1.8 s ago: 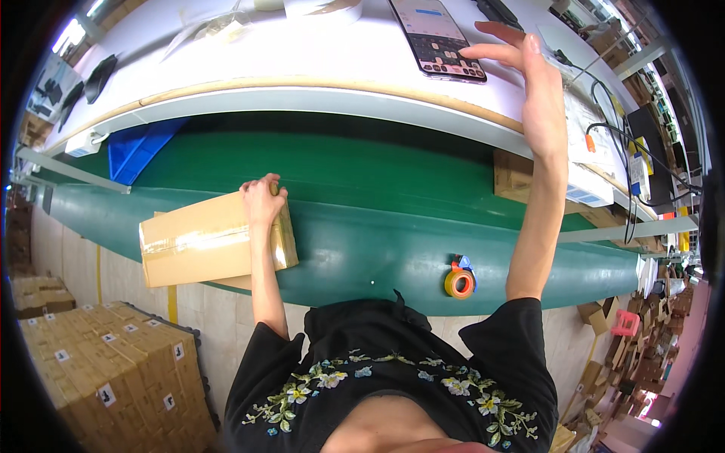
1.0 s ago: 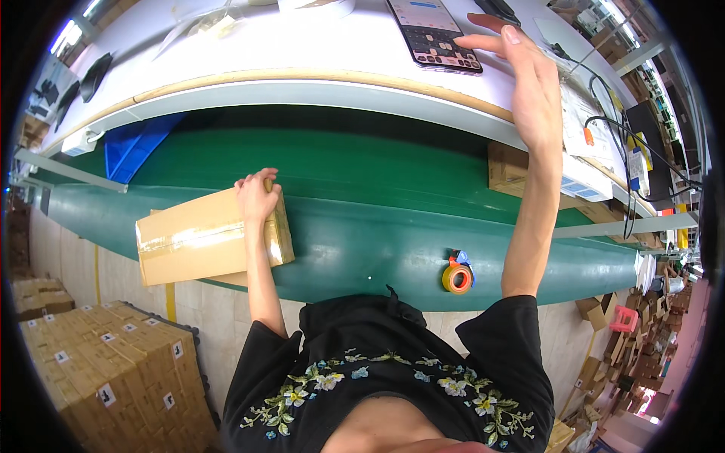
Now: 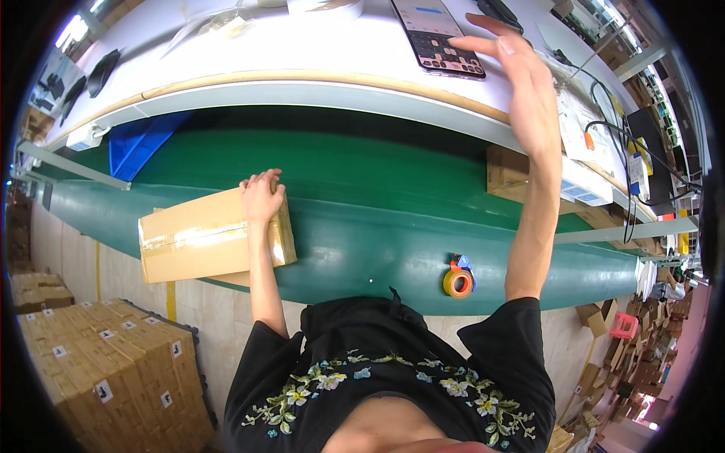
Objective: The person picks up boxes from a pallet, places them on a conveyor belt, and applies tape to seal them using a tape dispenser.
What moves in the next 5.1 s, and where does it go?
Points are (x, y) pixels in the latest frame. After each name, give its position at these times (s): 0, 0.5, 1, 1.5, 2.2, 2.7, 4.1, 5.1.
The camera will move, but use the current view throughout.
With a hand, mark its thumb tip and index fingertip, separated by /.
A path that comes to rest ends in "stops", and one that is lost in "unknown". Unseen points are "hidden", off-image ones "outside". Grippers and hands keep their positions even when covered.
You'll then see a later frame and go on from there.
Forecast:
left hand: (279, 186)/(279, 173) (280, 186)/(278, 174) (279, 186)/(277, 174) (279, 185)/(276, 173) (279, 185)/(276, 173) (279, 186)/(276, 174) (433, 110)/(423, 24) (441, 105)/(413, 15)
right hand: (506, 42)/(461, 41) (496, 48)/(445, 43) (480, 44)/(438, 27) (483, 40)/(436, 33) (494, 21)/(449, 21) (503, 22)/(464, 25) (527, 30)/(463, 37) (495, 39)/(448, 40)

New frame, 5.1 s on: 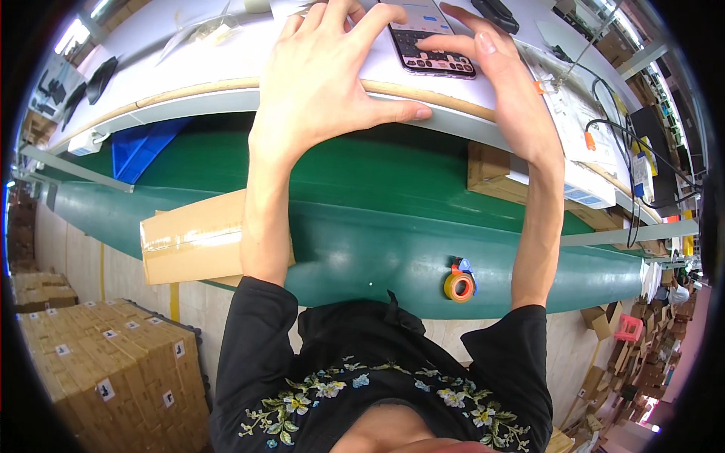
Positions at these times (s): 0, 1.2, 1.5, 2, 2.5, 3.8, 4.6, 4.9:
right hand: (487, 35)/(439, 38) (497, 49)/(451, 42) (521, 48)/(473, 43) (518, 52)/(476, 51) (493, 49)/(449, 44) (504, 50)/(461, 47) (516, 42)/(468, 35) (514, 43)/(470, 39)

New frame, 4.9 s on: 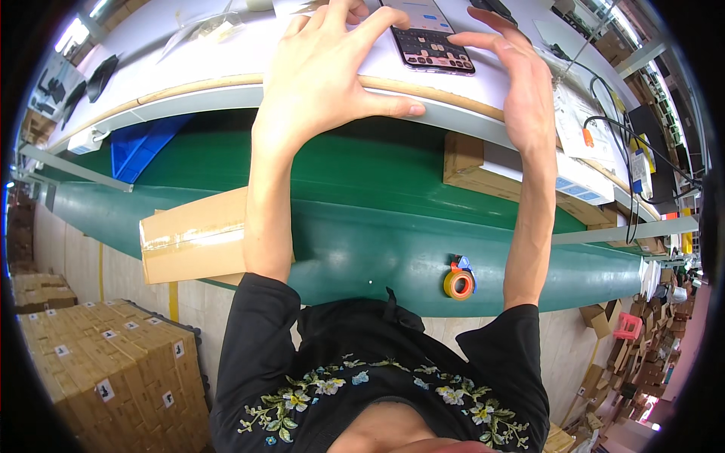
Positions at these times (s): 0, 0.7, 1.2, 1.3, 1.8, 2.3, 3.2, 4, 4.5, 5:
left hand: (423, 103)/(404, 17) (425, 105)/(405, 19) (422, 100)/(401, 18) (424, 103)/(403, 19) (419, 101)/(400, 15) (426, 102)/(407, 18) (419, 107)/(414, 28) (417, 101)/(404, 2) (414, 100)/outside outside
right hand: (511, 40)/(468, 37) (512, 48)/(463, 43) (513, 45)/(471, 40) (513, 45)/(473, 39) (508, 50)/(461, 46) (510, 43)/(463, 33) (497, 36)/(464, 27) (485, 28)/(460, 22) (490, 25)/(464, 15) (501, 29)/(468, 19)

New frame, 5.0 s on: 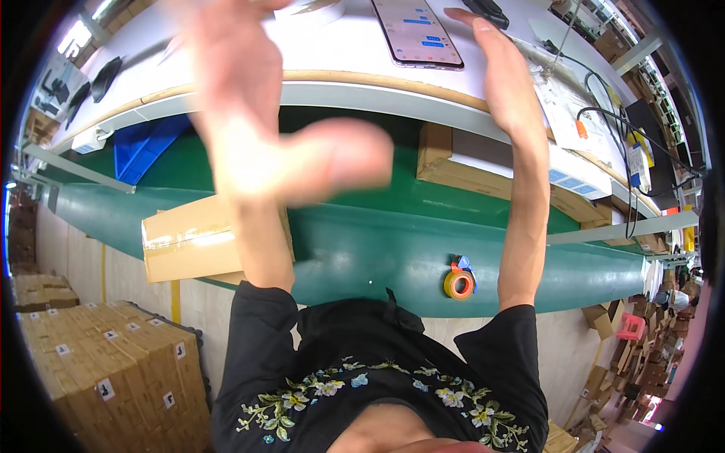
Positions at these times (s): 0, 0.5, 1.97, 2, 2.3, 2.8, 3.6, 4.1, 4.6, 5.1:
long cardboard box with white contents: (485, 162) (485, 162) (413, 221) (408, 227) (402, 244) (410, 241) (402, 233) (388, 240) (419, 272) (405, 272)
blue and orange tape dispenser: (460, 280) (460, 280) (460, 280) (460, 280) (460, 280) (473, 289) (510, 293) (510, 293) (510, 293) (499, 288)
right hand: (484, 21)/(453, 14) (431, 178)/(425, 164) (397, 260)/(402, 258) (390, 272)/(395, 270) (443, 301)/(439, 300) (480, 291)/(483, 280) (462, 194)/(449, 200) (449, 217)/(459, 200) (483, 254)/(494, 241) (502, 291)/(514, 281)

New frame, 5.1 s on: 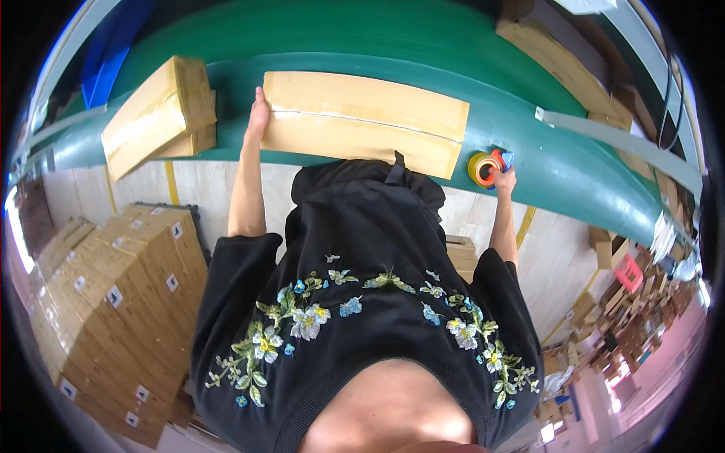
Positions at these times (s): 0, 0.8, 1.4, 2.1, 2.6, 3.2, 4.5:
long cardboard box with white contents: (365, 120) (371, 114) (349, 117) (366, 117) (366, 116) (369, 121) (396, 118)
blue and orange tape dispenser: (489, 168) (277, 119) (272, 118) (314, 115) (315, 118) (330, 123) (497, 178)
left hand: (265, 82)/(280, 89) (281, 85)/(295, 82) (293, 98)/(296, 97) (302, 110)/(282, 99) (369, 73)/(374, 78) (277, 84)/(279, 100) (491, 140)/(484, 148)
right hand: (494, 172)/(513, 167) (328, 116)/(300, 81) (328, 117)/(296, 87) (352, 123)/(332, 91) (347, 135)/(322, 104) (358, 142)/(339, 110) (475, 185)/(508, 165)

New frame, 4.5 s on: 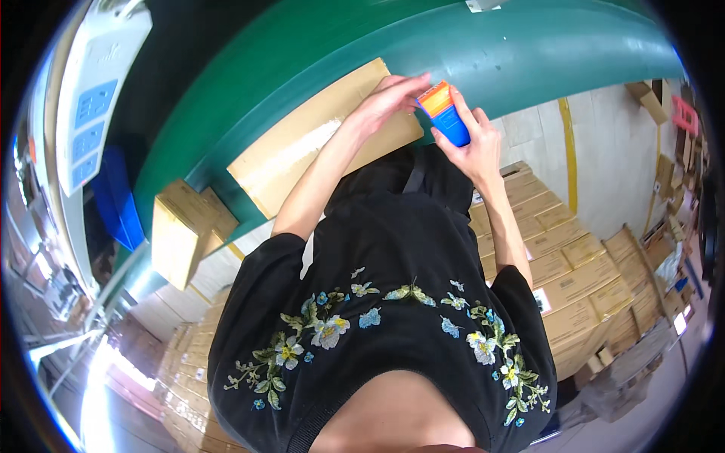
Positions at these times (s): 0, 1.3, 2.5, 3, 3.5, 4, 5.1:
long cardboard box with white contents: (321, 136) (327, 131) (343, 121) (441, 98) (441, 98) (441, 98) (445, 92)
blue and orange tape dispenser: (444, 113) (435, 169) (472, 144) (380, 164) (354, 181) (370, 157) (379, 171)
left hand: (424, 76)/(430, 85) (377, 56)/(373, 53) (258, 141)/(233, 150) (354, 120)/(372, 123) (352, 148)/(360, 143) (349, 71)/(350, 67) (358, 76)/(363, 72)
right hand: (441, 130)/(456, 86) (423, 177)/(441, 148) (464, 141)/(472, 123) (379, 182)/(390, 135) (354, 199)/(361, 160) (364, 173)/(386, 137) (374, 183)/(388, 153)

